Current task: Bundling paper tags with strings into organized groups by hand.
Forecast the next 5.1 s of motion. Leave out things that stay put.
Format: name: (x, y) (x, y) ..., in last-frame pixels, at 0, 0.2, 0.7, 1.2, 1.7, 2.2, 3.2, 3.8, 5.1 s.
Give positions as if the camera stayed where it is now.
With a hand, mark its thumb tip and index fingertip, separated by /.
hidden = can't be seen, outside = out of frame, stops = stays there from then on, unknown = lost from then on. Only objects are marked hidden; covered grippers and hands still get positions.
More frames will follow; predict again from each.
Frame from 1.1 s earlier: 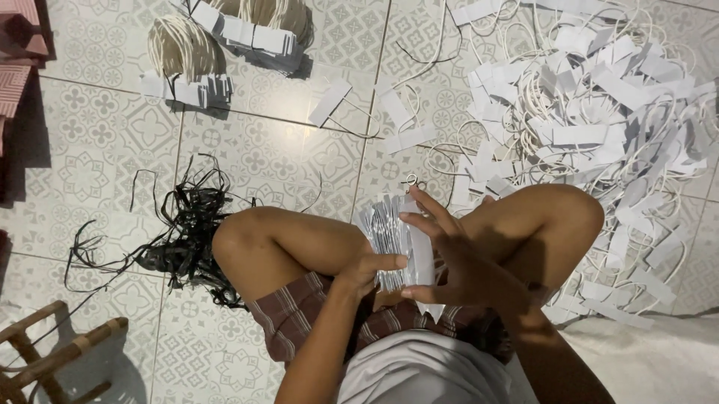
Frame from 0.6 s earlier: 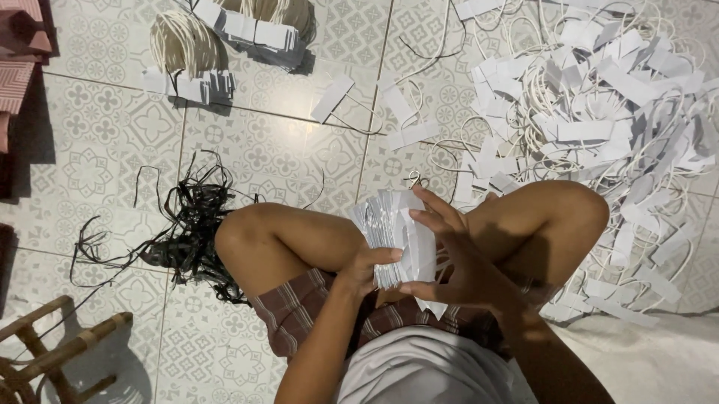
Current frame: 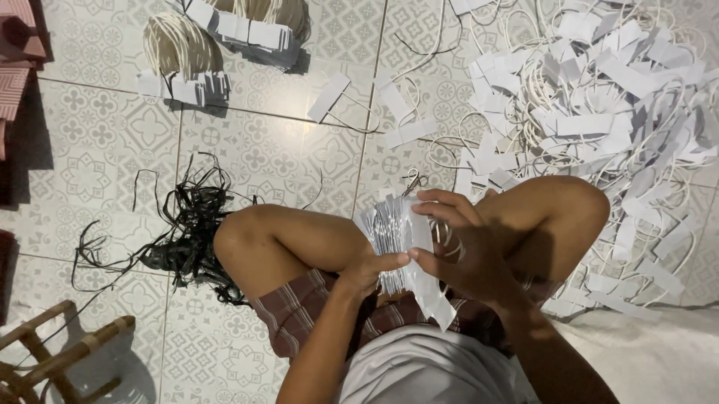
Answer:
stack of white paper tags with string loops: (400, 241) (401, 240) (394, 241) (391, 235) (390, 233) (390, 233) (390, 236) (379, 231) (374, 237)
left hand: (407, 259)/(408, 240) (412, 253)/(413, 234) (393, 241)/(409, 219) (383, 235)/(391, 219) (401, 247)/(401, 225) (415, 258)/(410, 225) (391, 258)/(407, 248) (358, 234)/(385, 223) (368, 245)/(382, 227)
right hand: (416, 259)/(417, 210) (415, 251)/(418, 210) (431, 252)/(425, 220) (399, 262)/(401, 227) (399, 239)/(403, 212) (409, 221)/(404, 193) (385, 306)/(391, 211) (395, 335)/(382, 258) (418, 286)/(412, 277)

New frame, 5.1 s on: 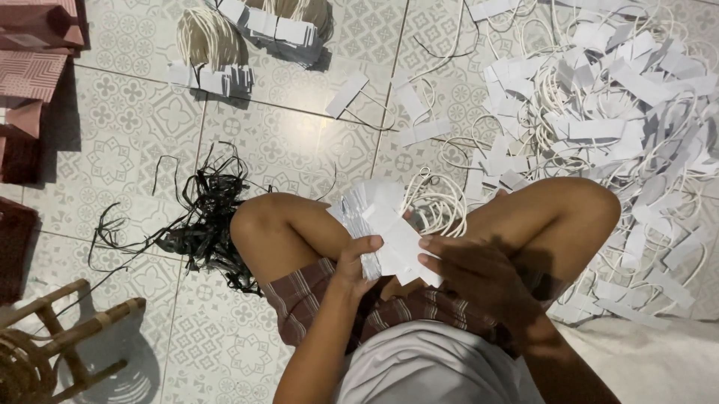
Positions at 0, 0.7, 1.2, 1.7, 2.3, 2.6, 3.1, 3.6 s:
stack of white paper tags with string loops: (388, 230) (395, 236) (411, 254) (412, 261) (413, 284) (417, 277) (410, 282) (414, 276)
left hand: (380, 240)/(394, 224) (400, 265)/(418, 222) (412, 292)/(423, 242) (420, 300)/(431, 238) (425, 332)/(443, 266) (413, 306)/(428, 261) (429, 327)/(440, 285) (421, 335)/(428, 286)
right hand: (429, 275)/(423, 266) (417, 280)/(420, 269) (421, 287)/(434, 261) (416, 321)/(415, 261) (409, 348)/(408, 303) (412, 326)/(400, 325) (418, 313)/(403, 306) (417, 317)/(409, 340)

